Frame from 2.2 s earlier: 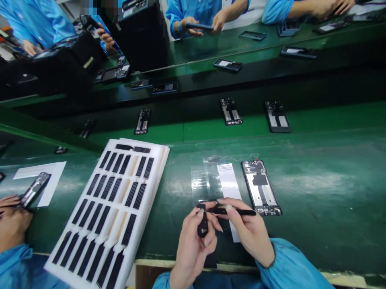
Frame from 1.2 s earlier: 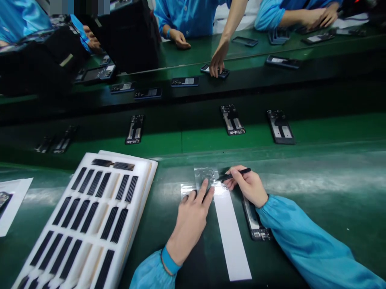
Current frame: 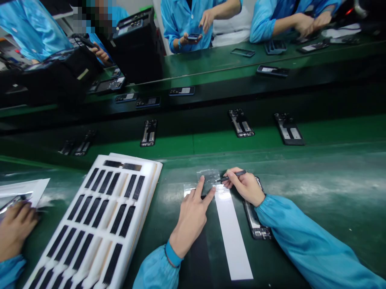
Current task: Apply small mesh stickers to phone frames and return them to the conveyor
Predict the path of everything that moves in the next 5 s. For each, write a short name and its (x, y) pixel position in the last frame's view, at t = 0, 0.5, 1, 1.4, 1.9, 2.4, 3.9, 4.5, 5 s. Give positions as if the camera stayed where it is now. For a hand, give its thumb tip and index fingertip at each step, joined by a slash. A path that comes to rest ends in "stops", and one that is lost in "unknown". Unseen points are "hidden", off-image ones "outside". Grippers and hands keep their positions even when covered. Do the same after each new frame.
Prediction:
black tweezers: (232, 176) (235, 181) (228, 187) (229, 189) (238, 176) (240, 182) (241, 184) (243, 184) (244, 184)
left hand: (196, 206)/(215, 189) (209, 195)/(210, 192) (216, 198)/(215, 200) (215, 198)/(217, 203) (203, 194)/(207, 189) (198, 210)/(219, 195) (204, 207)/(220, 193) stops
right hand: (227, 172)/(225, 177) (230, 176)/(225, 182) (224, 183)/(219, 189) (225, 185)/(219, 190) (233, 173)/(228, 181) (236, 178)/(232, 184) (236, 183)/(233, 186) (240, 183)/(233, 187) (240, 184)/(234, 189)

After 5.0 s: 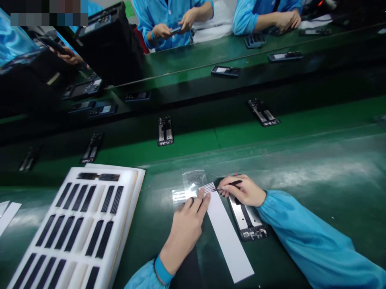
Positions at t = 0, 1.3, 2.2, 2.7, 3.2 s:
black tweezers: (228, 185) (233, 169) (249, 175) (250, 162) (247, 160)
open phone frame: (247, 217) (247, 217) (247, 217) (247, 217) (243, 201)
left hand: (190, 214)/(208, 196) (193, 210)/(206, 193) (196, 202)/(209, 200) (228, 224)/(228, 203) (259, 240)/(265, 225)
right hand: (223, 186)/(219, 191) (227, 168)/(224, 178) (242, 174)/(235, 178) (254, 157)/(242, 162) (245, 150)/(239, 160)

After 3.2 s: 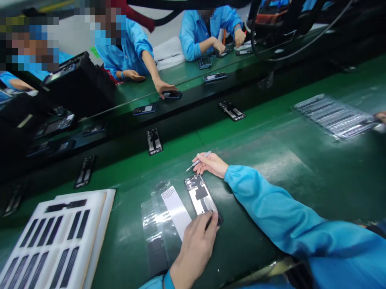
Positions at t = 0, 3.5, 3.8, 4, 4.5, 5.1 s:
black tweezers: (198, 161) (208, 216) (205, 196) (175, 209) (173, 234) (170, 251)
open phone frame: (201, 198) (189, 140) stops
open phone frame: (232, 110) (204, 209) (192, 221) stops
small black speaker module: hidden (56, 261) (86, 286) outside outside outside
left hand: (215, 229)/(219, 215) (57, 268)/(52, 276) unknown
right hand: (195, 154)/(193, 163) (195, 215)/(207, 222) (200, 182)/(197, 197) (169, 205)/(175, 209) (165, 232)/(168, 233) (165, 248)/(162, 243)

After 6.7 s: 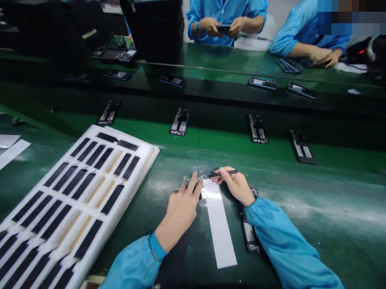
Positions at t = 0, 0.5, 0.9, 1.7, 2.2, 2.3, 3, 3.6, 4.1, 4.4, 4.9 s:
black tweezers: (223, 173) (222, 174) (229, 183) (230, 189) (229, 182) (227, 182) (235, 180) (236, 179) (230, 170) (236, 176) (238, 176)
small black speaker module: (198, 191) (198, 189) (196, 190) (199, 190) (206, 199) (207, 201) (213, 199) stops
left hand: (186, 200)/(201, 181) (193, 192)/(200, 179) (201, 192)/(204, 190) (201, 193)/(207, 192) (190, 201)/(206, 187) (189, 203)/(205, 188) (198, 201)/(212, 186) stops
right hand: (221, 170)/(215, 174) (220, 170)/(214, 175) (226, 179)/(217, 183) (230, 182)/(221, 185) (227, 179)/(220, 183) (227, 180)/(220, 183) (234, 179)/(226, 181) (230, 179)/(224, 181) (226, 173)/(221, 177) (233, 178)/(226, 178) (233, 177)/(226, 178)

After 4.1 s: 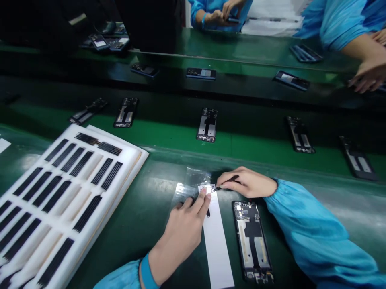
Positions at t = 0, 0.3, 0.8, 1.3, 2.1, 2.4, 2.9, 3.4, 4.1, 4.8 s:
black tweezers: (228, 181) (235, 189) (236, 189) (236, 195) (257, 194) (267, 207) (272, 228) hidden hidden hidden
open phone frame: (252, 241) (252, 241) (252, 241) (252, 241) (252, 241) (252, 241) (252, 241) (253, 236) (256, 237) (320, 158)
small black speaker module: (208, 212) (208, 213) (209, 213) (209, 213) (208, 209) (195, 218) (222, 268) hidden hidden hidden
left hand: (191, 216)/(208, 196) (192, 215)/(209, 196) (192, 216)/(209, 197) (193, 216)/(209, 197) (195, 213)/(209, 197) (203, 222)/(203, 206) (222, 260)/(230, 255) (253, 282)/(268, 268) (250, 275)/(268, 264) (227, 272)/(239, 263)
right hand: (222, 186)/(217, 189) (231, 191)/(223, 190) (231, 191)/(222, 190) (229, 194)/(220, 194) (257, 190)/(241, 181) (268, 205)/(251, 195) (272, 221)/(259, 213) outside/(284, 273) outside/(263, 268) (301, 164)/(304, 159)

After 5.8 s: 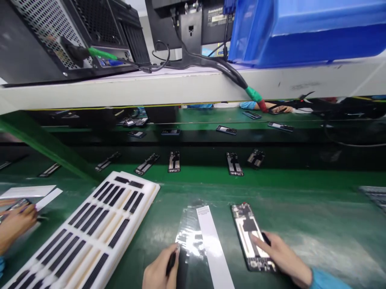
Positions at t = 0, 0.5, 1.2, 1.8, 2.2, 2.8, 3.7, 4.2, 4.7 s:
black tweezers: (265, 239) (270, 235) (275, 230) (206, 257) (228, 279) (208, 261) (209, 279) (211, 195) (210, 196)
open phone frame: (252, 237) (230, 253) stops
open phone frame: (234, 164) (237, 164) (266, 234) stops
small black speaker module: (171, 262) (164, 283) (175, 265) (174, 269) (174, 272) (175, 271) (173, 263) (195, 218) (196, 217)
left hand: (177, 257)/(179, 249) (166, 279)/(174, 266) (164, 286)/(182, 261) (167, 288)/(189, 260) (178, 269)/(185, 257) (173, 245)/(187, 256) (175, 245)/(183, 245) (185, 221)/(197, 205) (184, 219)/(196, 205)
right hand: (252, 236)/(253, 246) (233, 159)/(236, 156) (259, 223)/(269, 243) (201, 252)/(199, 257) (220, 263)/(211, 259) (206, 254)/(200, 252) (211, 266)/(206, 257) (208, 188)/(208, 196) (208, 190)/(208, 198)

